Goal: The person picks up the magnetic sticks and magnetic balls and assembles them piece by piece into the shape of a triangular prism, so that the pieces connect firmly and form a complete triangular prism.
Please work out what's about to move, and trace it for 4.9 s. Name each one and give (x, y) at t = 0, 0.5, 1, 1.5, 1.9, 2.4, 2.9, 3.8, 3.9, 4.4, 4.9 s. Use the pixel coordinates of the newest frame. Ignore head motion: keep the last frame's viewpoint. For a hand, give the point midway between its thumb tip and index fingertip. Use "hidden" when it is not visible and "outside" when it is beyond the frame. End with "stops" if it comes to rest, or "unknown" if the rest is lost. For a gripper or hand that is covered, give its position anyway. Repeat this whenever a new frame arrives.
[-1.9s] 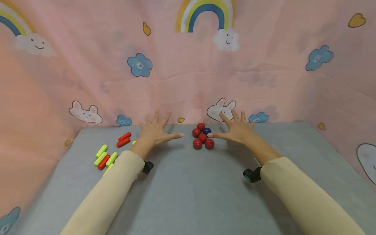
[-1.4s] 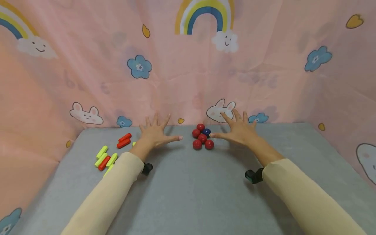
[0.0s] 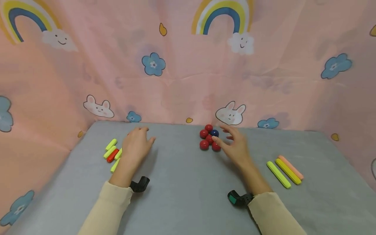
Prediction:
short yellow-green magnetic stick: (143, 140) (143, 140) (148, 141) (149, 141) (168, 142) (189, 150) (195, 155) (201, 152) (203, 150) (210, 144) (215, 143)
red magnetic ball: (216, 146) (216, 146) (215, 145) (217, 145) (219, 141) (215, 139) (207, 147) (213, 152) (215, 151) (222, 148) (227, 149)
left hand: (158, 134) (150, 139) (153, 141) (154, 141) (175, 142) (196, 151) (202, 155) (207, 153) (208, 151) (214, 142) (210, 142)
right hand: (221, 132) (220, 141) (219, 145) (220, 144) (223, 140) (220, 139) (212, 147) (210, 151) (210, 151) (217, 146) (222, 145)

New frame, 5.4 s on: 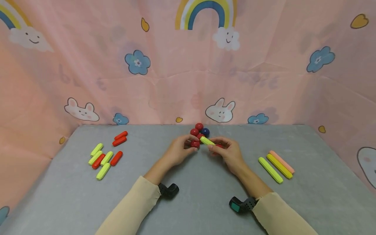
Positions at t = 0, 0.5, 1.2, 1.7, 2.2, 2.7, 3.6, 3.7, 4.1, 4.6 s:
short yellow-green magnetic stick: (207, 141) (206, 143) (205, 144) (205, 146) (206, 146) (202, 150) (205, 154) (205, 154) (206, 151) (207, 150)
red magnetic ball: (219, 146) (218, 147) (218, 148) (219, 149) (219, 149) (211, 162) (213, 168) (213, 167) stops
red magnetic ball: (195, 144) (193, 139) (194, 139) (194, 142) (194, 142) (195, 140) (200, 143) (200, 143) (201, 140) (201, 138)
left hand: (203, 145) (199, 138) (199, 138) (201, 141) (201, 140) (200, 139) (190, 135) (179, 131) (138, 128) (128, 134)
right hand: (213, 143) (213, 144) (212, 145) (212, 146) (212, 146) (207, 148) (207, 146) (207, 145) (209, 143) (210, 142)

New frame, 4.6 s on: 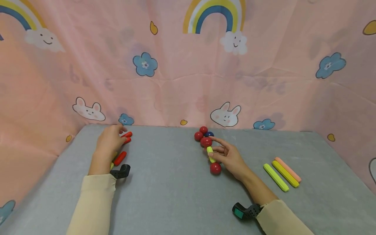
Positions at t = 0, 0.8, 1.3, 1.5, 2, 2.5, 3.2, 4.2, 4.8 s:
short yellow-green magnetic stick: (211, 154) (210, 154) (212, 153) (212, 153) (212, 154) (212, 154) (211, 155) (216, 157) (216, 160)
red magnetic ball: (216, 168) (216, 169) (214, 168) (214, 168) (215, 168) (215, 168) (216, 170) (211, 169) (207, 168)
red magnetic ball: (206, 142) (206, 142) (210, 140) (210, 140) (210, 141) (208, 141) (207, 142) (224, 145) (227, 150)
short red magnetic stick: (127, 140) (126, 136) (155, 130) (174, 138) (196, 148) (200, 152) (200, 153) (210, 146) (212, 147)
left hand: (133, 135) (134, 137) (162, 132) (181, 136) (203, 146) (207, 150) (207, 151) (214, 163) (214, 169)
right hand: (214, 145) (214, 146) (216, 144) (217, 144) (216, 144) (215, 144) (214, 144) (222, 142) (221, 147)

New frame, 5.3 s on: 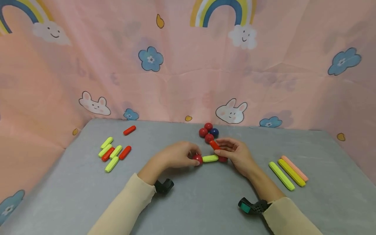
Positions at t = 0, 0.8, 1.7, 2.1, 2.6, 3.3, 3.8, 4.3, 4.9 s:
short red magnetic stick: (129, 130) (129, 130) (129, 130) (129, 130) (129, 130) (129, 130) (129, 130) (132, 128) (143, 124)
left hand: (206, 160) (213, 137) (212, 133) (214, 134) (216, 136) (219, 132) (188, 121) (138, 126) (151, 126)

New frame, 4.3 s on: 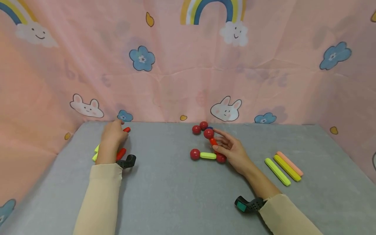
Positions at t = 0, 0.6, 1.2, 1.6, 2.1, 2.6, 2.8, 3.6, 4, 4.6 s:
short yellow-green magnetic stick: (208, 155) (208, 156) (208, 156) (208, 156) (208, 156) (208, 156) (208, 156) (208, 157) (207, 159) (199, 167)
red magnetic ball: (195, 154) (195, 154) (195, 154) (195, 154) (195, 154) (195, 155) (195, 155) (195, 157) (194, 160) (184, 165)
red magnetic ball: (221, 157) (221, 158) (221, 158) (221, 158) (221, 157) (221, 158) (221, 158) (221, 158) (220, 159) (212, 166)
red magnetic ball: (209, 133) (209, 133) (209, 133) (208, 133) (209, 133) (208, 133) (208, 133) (208, 134) (205, 137) (198, 146)
short red magnetic stick: (213, 142) (213, 142) (214, 142) (213, 143) (213, 142) (214, 142) (214, 142) (213, 143) (211, 145) (204, 156)
short red magnetic stick: (126, 130) (137, 125) (188, 132) (194, 135) (197, 141) (198, 142) (200, 142) (201, 145) (200, 148) (192, 156)
left hand: (132, 128) (145, 127) (195, 130) (201, 133) (203, 139) (205, 140) (206, 140) (208, 143) (206, 150) (197, 160)
right hand: (218, 138) (218, 139) (218, 138) (218, 138) (218, 138) (218, 138) (218, 138) (217, 139) (213, 142) (211, 161)

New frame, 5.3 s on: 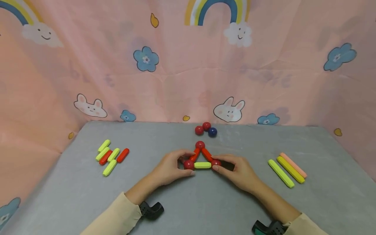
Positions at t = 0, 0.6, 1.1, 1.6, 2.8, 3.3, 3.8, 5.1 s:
short yellow-green magnetic stick: (203, 165) (203, 164) (203, 164) (206, 161) (209, 157) stops
red magnetic ball: (189, 165) (189, 165) (189, 165) (193, 161) (196, 158) stops
red magnetic ball: (216, 164) (216, 164) (216, 164) (219, 160) stops
red magnetic ball: (200, 146) (201, 145) (201, 145) (204, 142) (208, 139) stops
short red magnetic stick: (207, 155) (208, 154) (208, 154) (211, 151) (214, 148) stops
short red magnetic stick: (195, 155) (196, 154) (196, 154) (199, 151) (203, 147) stops
short red magnetic stick: (123, 155) (124, 154) (126, 153) (169, 145) (197, 147) stops
left hand: (200, 163) (150, 143) (136, 152) (176, 144) (204, 148) stops
right hand: (217, 162) (217, 163) (218, 162) (220, 159) (223, 156) (223, 156) (223, 156) (216, 126)

